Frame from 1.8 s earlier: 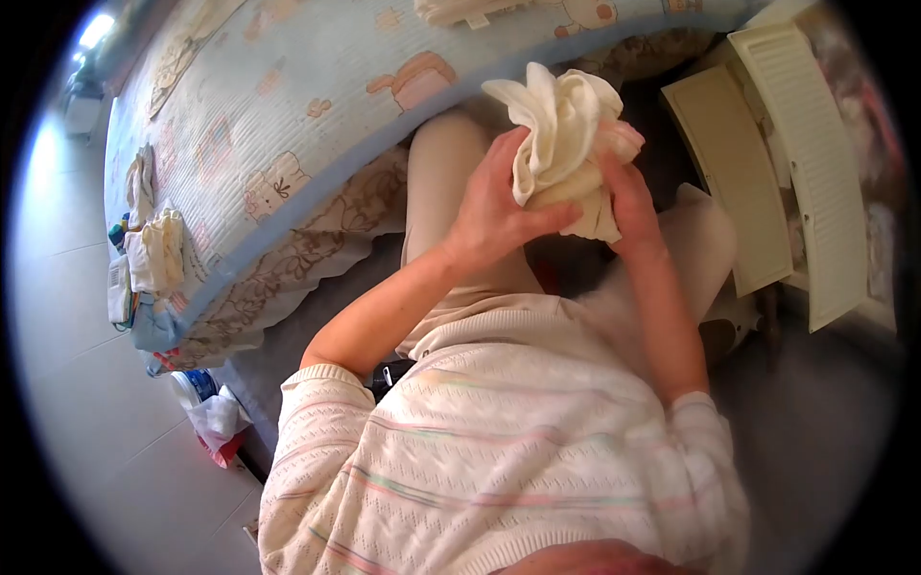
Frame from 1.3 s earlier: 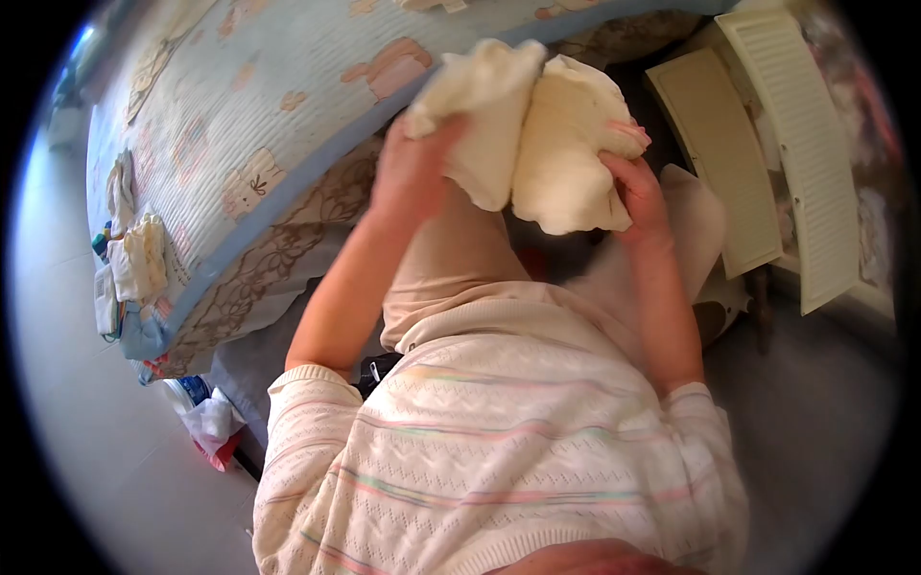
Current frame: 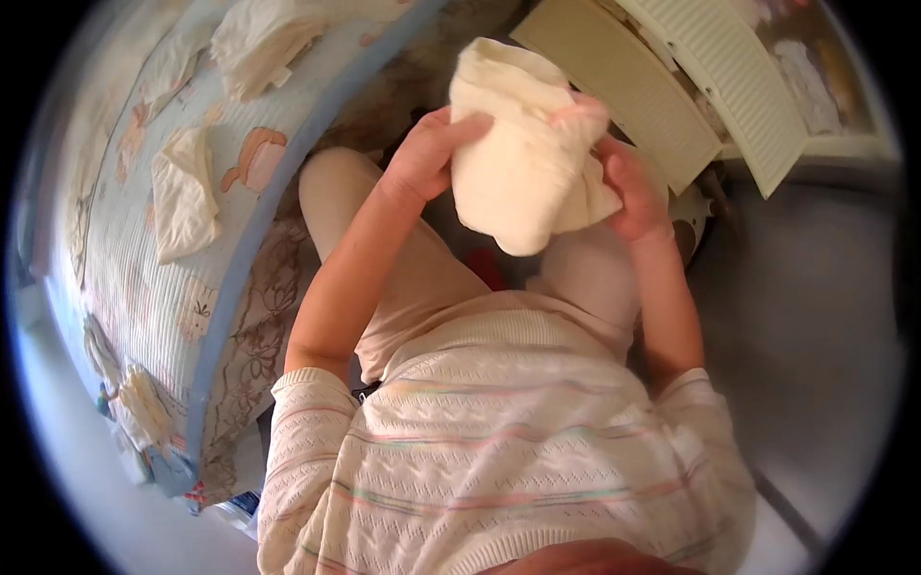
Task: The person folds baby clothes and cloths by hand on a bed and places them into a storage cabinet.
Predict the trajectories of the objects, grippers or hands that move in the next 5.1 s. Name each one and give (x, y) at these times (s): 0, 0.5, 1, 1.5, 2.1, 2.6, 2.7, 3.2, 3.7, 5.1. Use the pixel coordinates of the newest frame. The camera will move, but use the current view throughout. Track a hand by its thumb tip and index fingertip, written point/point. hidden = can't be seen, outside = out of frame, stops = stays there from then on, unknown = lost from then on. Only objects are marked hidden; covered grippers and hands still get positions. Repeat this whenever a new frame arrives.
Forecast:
cream folded garment with pink trim: (525, 144) (644, 80) (669, 87) hidden hidden hidden hidden (867, 128) (865, 120) hidden
left hand: (485, 117)/(503, 110) (516, 100)/(554, 104) (546, 136)/(543, 119) (668, 98)/(671, 93) (776, 38)/(765, 23) (824, 61)/(813, 39) (826, 59)/(818, 38) unknown
right hand: (613, 157)/(570, 119) (612, 183)/(591, 148) (573, 159)/(571, 133) (735, 115)/(728, 93) (815, 56)/(827, 48) (818, 76)/(825, 70) (818, 74)/(822, 69) (810, 70)/(824, 64) (817, 115)/(823, 101) (786, 57)/(789, 45)

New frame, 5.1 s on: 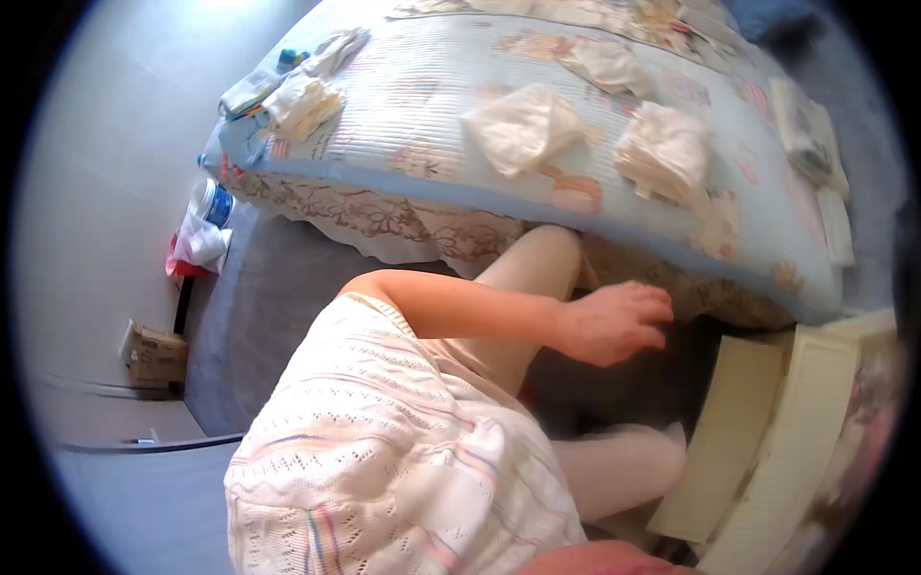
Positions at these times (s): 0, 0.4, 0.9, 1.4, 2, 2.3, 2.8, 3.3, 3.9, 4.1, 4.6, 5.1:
pale peach folded cloth: (337, 50) (337, 50) (325, 55) (340, 43) (397, 75) (387, 87) (368, 77) (381, 90) (539, 251) (644, 349) (727, 498) (699, 540)
white textured cloth: hidden hidden hidden hidden hidden hidden (418, 101) (436, 74) (573, 183) (688, 282) (778, 450) (752, 494)
left hand: (635, 345)/(658, 343) (425, 97)/(431, 81) (362, 59)/(355, 45) (341, 52)/(336, 52) (405, 97)/(415, 84) (409, 103)/(403, 82) (371, 82)/(381, 81) (400, 109)/(403, 92) (532, 236)/(552, 231) (632, 320)/(653, 317) (743, 451)/(732, 470) (728, 507)/(719, 511)

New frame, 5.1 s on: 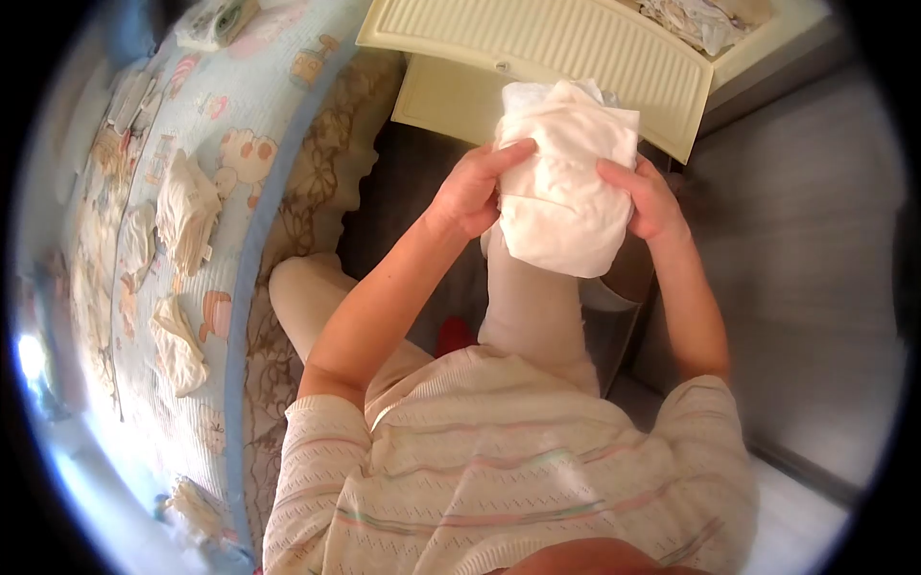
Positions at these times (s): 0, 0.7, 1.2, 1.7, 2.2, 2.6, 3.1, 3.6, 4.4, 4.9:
pale peach folded cloth: (567, 184) (532, 236) (506, 257) (505, 255) (517, 291) stops
white textured cloth: (527, 96) (486, 160) (505, 142) (610, 195) (528, 238) (530, 271) (544, 258) (555, 169) outside outside
left hand: (528, 138)/(547, 142) (475, 280)/(478, 240) (450, 313)/(454, 271) (477, 267)/(475, 248) (471, 247)/(488, 222) (495, 261)/(505, 238) (517, 255)/(525, 203) (536, 177)/(528, 132) (536, 168)/(540, 143) (518, 182)/(526, 167)
right hand: (602, 162)/(587, 146) (580, 189)/(520, 187) (551, 179)/(532, 161) (645, 195)/(634, 169) (577, 228)/(558, 195) (576, 246)/(564, 215) (573, 210)/(565, 210) (582, 170)/(564, 141) outside outside

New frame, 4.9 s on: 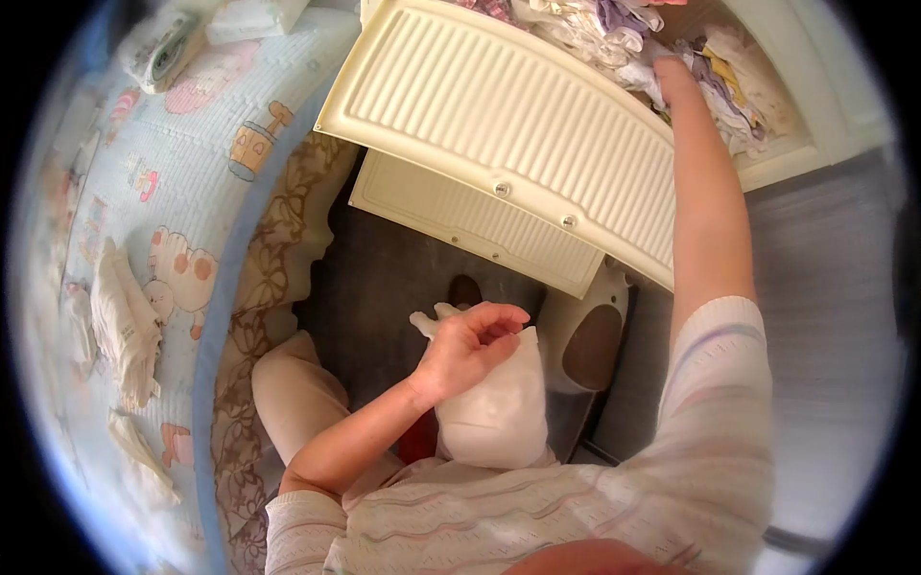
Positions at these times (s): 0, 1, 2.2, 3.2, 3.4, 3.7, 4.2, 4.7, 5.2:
pale peach folded cloth: (494, 405) (490, 392) (517, 357) (551, 373) (544, 342) (537, 310) (560, 326) (683, 106) (657, 71)
white textured cloth: (643, 72) (660, 90) hidden hidden hidden hidden hidden hidden hidden
left hand: (511, 341)/(520, 321) (458, 394)/(429, 353) (519, 423)/(513, 383) (551, 442)/(526, 357) (555, 419)/(519, 343) (535, 389)/(513, 328) (571, 437)/(605, 403) (517, 425)/(540, 409) (507, 393)/(524, 377)
right hand: (653, 65)/(655, 63) (610, 268)/(614, 233) (570, 363)/(563, 327) (577, 428)/(543, 391) (562, 384)/(539, 355) (556, 366)/(562, 325) (595, 375)/(568, 347) (696, 94)/(699, 92) (677, 55)/(681, 60)

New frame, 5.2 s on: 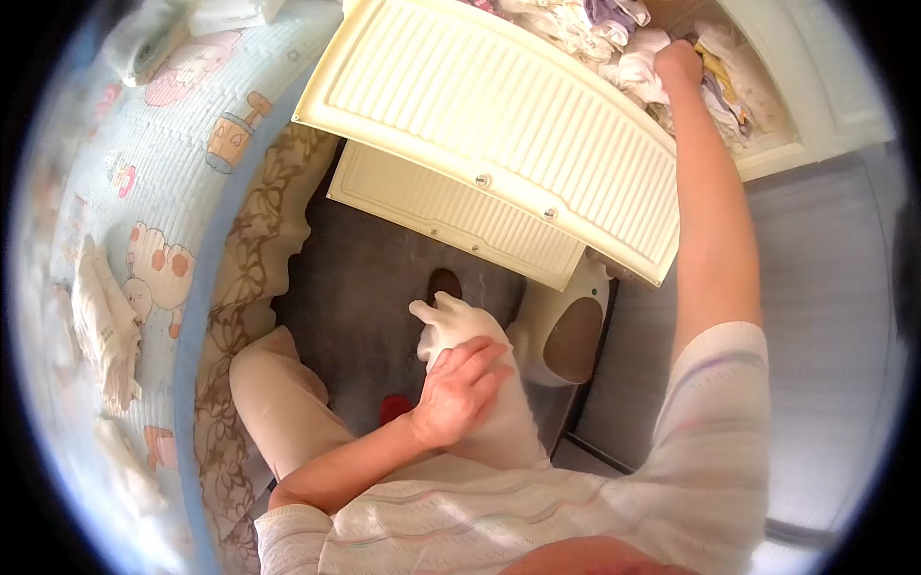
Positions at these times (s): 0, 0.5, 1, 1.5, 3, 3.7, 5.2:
cream folded cloth: (129, 467) (129, 467) (129, 467) (129, 467) (129, 467) (131, 483) (117, 514)
pale peach folded cloth: (643, 65) (638, 66) (625, 74) (635, 66) hidden hidden hidden
small off-white folded cloth: (61, 328) (61, 328) (61, 328) (61, 328) (61, 328) (61, 328) (49, 379)
left hand: (489, 387)/(506, 371) (489, 387)/(505, 370) (494, 386)/(508, 372) (496, 388)/(509, 376) (140, 446)/(104, 435) (114, 457)/(90, 444) unknown
right hand: (664, 49)/(668, 55) (654, 43)/(658, 41) (618, 38)/(627, 34) (686, 57)/(690, 43) (413, 344)/(409, 334) (424, 335)/(423, 328) (431, 309)/(431, 303)

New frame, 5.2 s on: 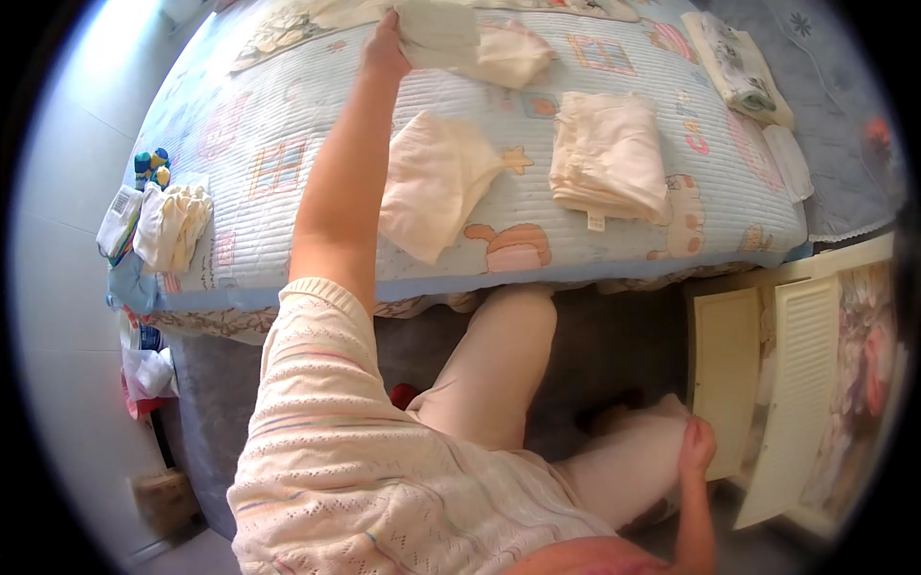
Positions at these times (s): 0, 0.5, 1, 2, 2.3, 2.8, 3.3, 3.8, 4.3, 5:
cream folded cloth: (436, 181) (436, 181) (436, 181) (376, 132) (417, 146) (412, 150) (412, 150) (412, 150) (437, 147) (565, 346)
small off-white folded cloth: (436, 32) hidden hidden (481, 62) (481, 62) (492, 58) (482, 54) (398, 83) (404, 141) (642, 330)
left hand: (388, 10)/(410, 5) (541, 82)/(513, 36) (490, 75)/(497, 49) (365, 109)/(357, 91) (414, 169)/(433, 151) (534, 40)/(508, 51) (455, 39)/(456, 36) (367, 108)/(387, 85) (409, 188)/(416, 149) (538, 368)/(566, 336)
right hand: (693, 424)/(692, 420) (692, 425)/(691, 421) (696, 426)/(694, 422) (691, 427)/(690, 424) (688, 418)/(688, 415) (690, 423)/(689, 419) (694, 426)/(692, 422) (690, 421)/(689, 418) (688, 424)/(688, 419) (618, 435)/(614, 380)

